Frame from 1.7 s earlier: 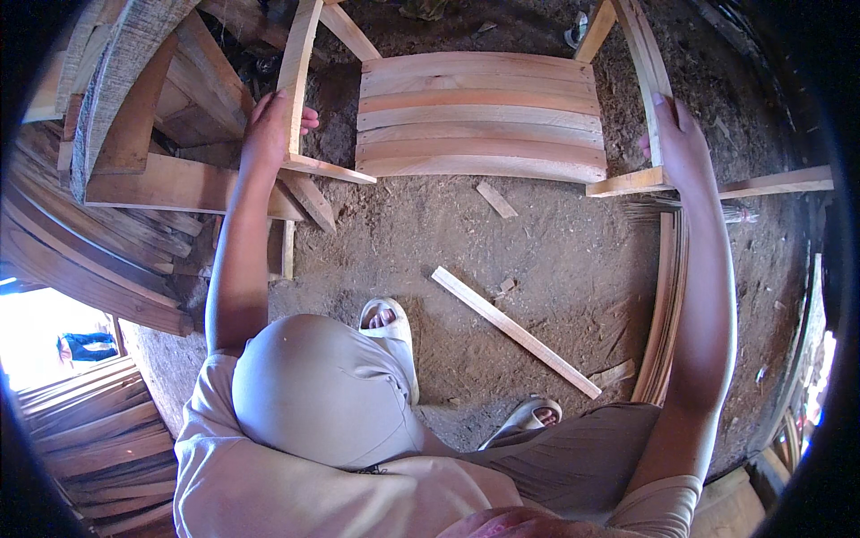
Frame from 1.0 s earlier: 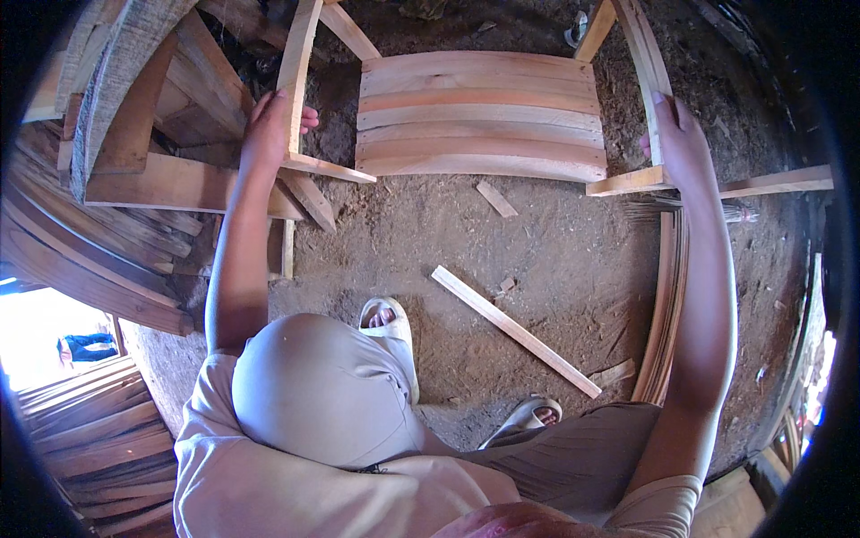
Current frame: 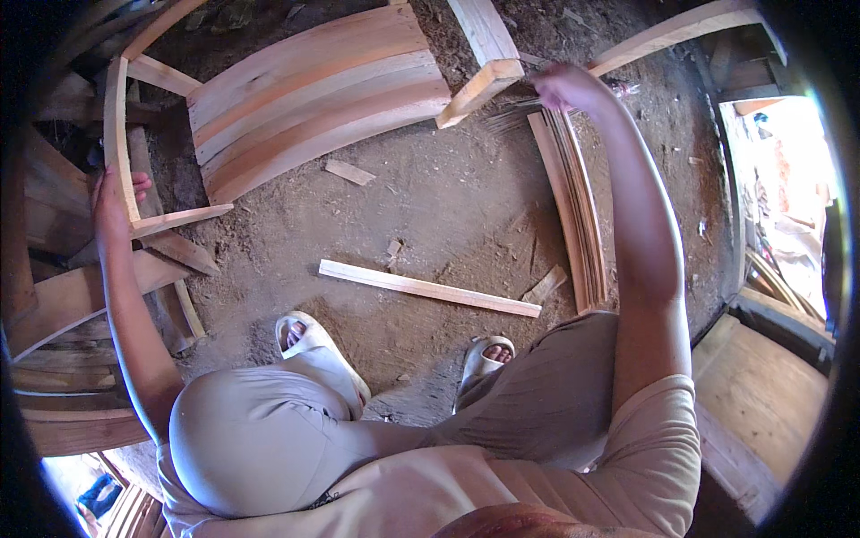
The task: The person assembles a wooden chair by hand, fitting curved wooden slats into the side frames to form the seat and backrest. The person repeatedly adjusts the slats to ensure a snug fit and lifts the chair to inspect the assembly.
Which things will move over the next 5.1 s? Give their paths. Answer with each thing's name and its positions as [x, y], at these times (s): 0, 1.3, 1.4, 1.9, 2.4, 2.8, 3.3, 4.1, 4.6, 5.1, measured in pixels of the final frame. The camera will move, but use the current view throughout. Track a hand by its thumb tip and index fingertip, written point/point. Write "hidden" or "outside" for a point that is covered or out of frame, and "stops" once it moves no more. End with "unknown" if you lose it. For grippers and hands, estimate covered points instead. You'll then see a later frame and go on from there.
thin pale wooden slat: [430, 289] [395, 263] [373, 243] [280, 134] [317, 150] [319, 152] [333, 149] [327, 149] stops
left hand: [110, 167]/[129, 165] [116, 162]/[137, 158] [120, 161]/[139, 156] [120, 166]/[116, 168] [115, 166]/[130, 159] [207, 227]/[191, 212] [229, 214]/[213, 212] [229, 219]/[212, 214] stops
right hand: [527, 77]/[539, 92] [450, 271]/[454, 266] [433, 246]/[439, 238] [304, 132]/[289, 124] [334, 139]/[323, 131] [347, 148]/[333, 133] [441, 176]/[457, 180] [463, 128]/[461, 113] stops

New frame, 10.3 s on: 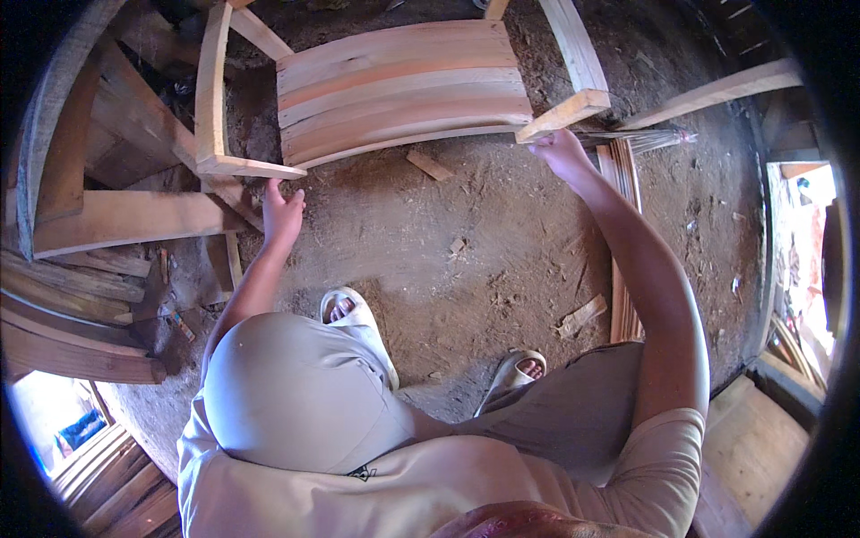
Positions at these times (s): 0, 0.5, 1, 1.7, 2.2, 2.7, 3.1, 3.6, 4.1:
left hand: [301, 192]/[285, 178] [300, 192]/[285, 177] [301, 193]/[284, 179] [276, 182]/[264, 175] [278, 184]/[261, 175] [273, 181]/[254, 172] stops
right hand: [531, 149]/[532, 131] [532, 151]/[536, 129] [531, 147]/[532, 134] [549, 130]/[553, 118] [554, 124]/[561, 110] stops

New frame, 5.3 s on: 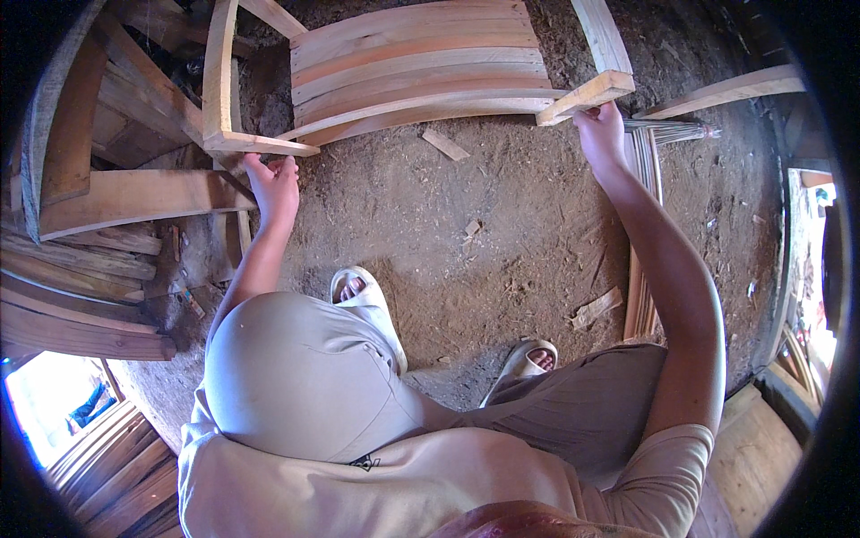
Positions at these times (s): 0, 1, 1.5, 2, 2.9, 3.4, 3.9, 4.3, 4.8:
thin pale wooden slat: [422, 100] [423, 99] [421, 100] [417, 77] stops
left hand: [290, 157]/[266, 148] [288, 155]/[267, 145] [284, 152]/[265, 145] [263, 148]/[243, 147] [255, 148]/[222, 142] [272, 145]/[228, 138] [273, 145]/[230, 141] [271, 146]/[231, 141] [261, 144]/[225, 139]
right hand: [575, 110]/[580, 94] [576, 110]/[581, 95] [579, 113]/[580, 98] [610, 100]/[610, 77] [607, 95]/[614, 73] [591, 103]/[611, 81] [590, 107]/[611, 87] [589, 105]/[612, 85] [591, 101]/[613, 80]

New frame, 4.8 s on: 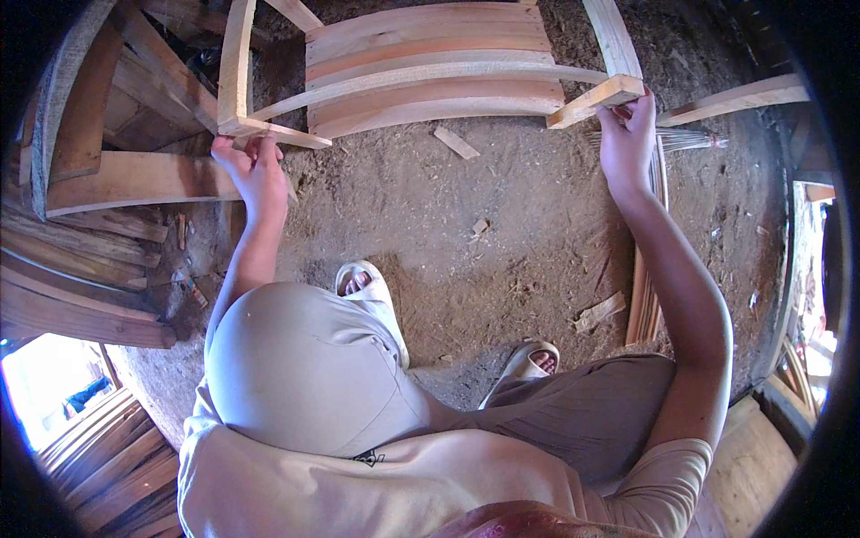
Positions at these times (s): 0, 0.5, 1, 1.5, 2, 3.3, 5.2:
thin pale wooden slat: [430, 70] [431, 70] [435, 99] [435, 115] [430, 115] stops
thin pale wooden slat: hidden hidden hidden hidden [641, 235] [608, 121] [436, 95]
left hand: [275, 133]/[239, 126] [276, 136]/[239, 129] [303, 159]/[282, 143] [317, 170]/[304, 145] [307, 171]/[297, 148] [543, 28]/outside [266, 115]/[304, 121]
right hand: [601, 105]/[623, 85] [600, 103]/[625, 85] [585, 124]/[593, 106] [570, 146]/[573, 116] [626, 192]/[635, 194] [610, 96]/[603, 91] [588, 92]/[585, 81]

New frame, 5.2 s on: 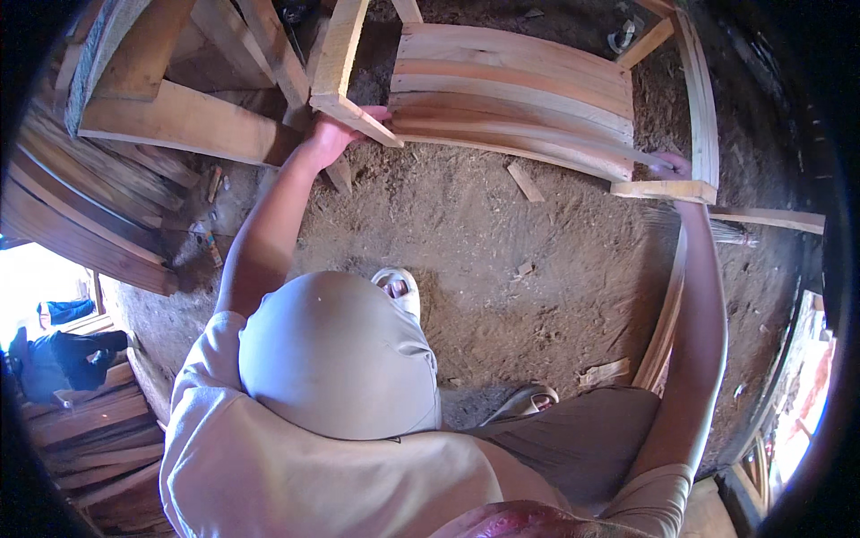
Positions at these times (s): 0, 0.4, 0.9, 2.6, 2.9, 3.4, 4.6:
thin pale wooden slat: [521, 130] [520, 126] [510, 129] [521, 147] stops
left hand: [346, 95]/[381, 112] [332, 101]/[375, 109] [327, 117]/[354, 109] [332, 123]/[346, 118] [329, 124]/[348, 120] [332, 123]/[352, 120] [337, 127]/[355, 126]
right hand: [654, 168]/[653, 156] [653, 160]/[654, 145] [677, 164]/[665, 150] [658, 178]/[644, 172] [655, 175]/[641, 170] [658, 176]/[648, 166] [658, 175]/[643, 172]

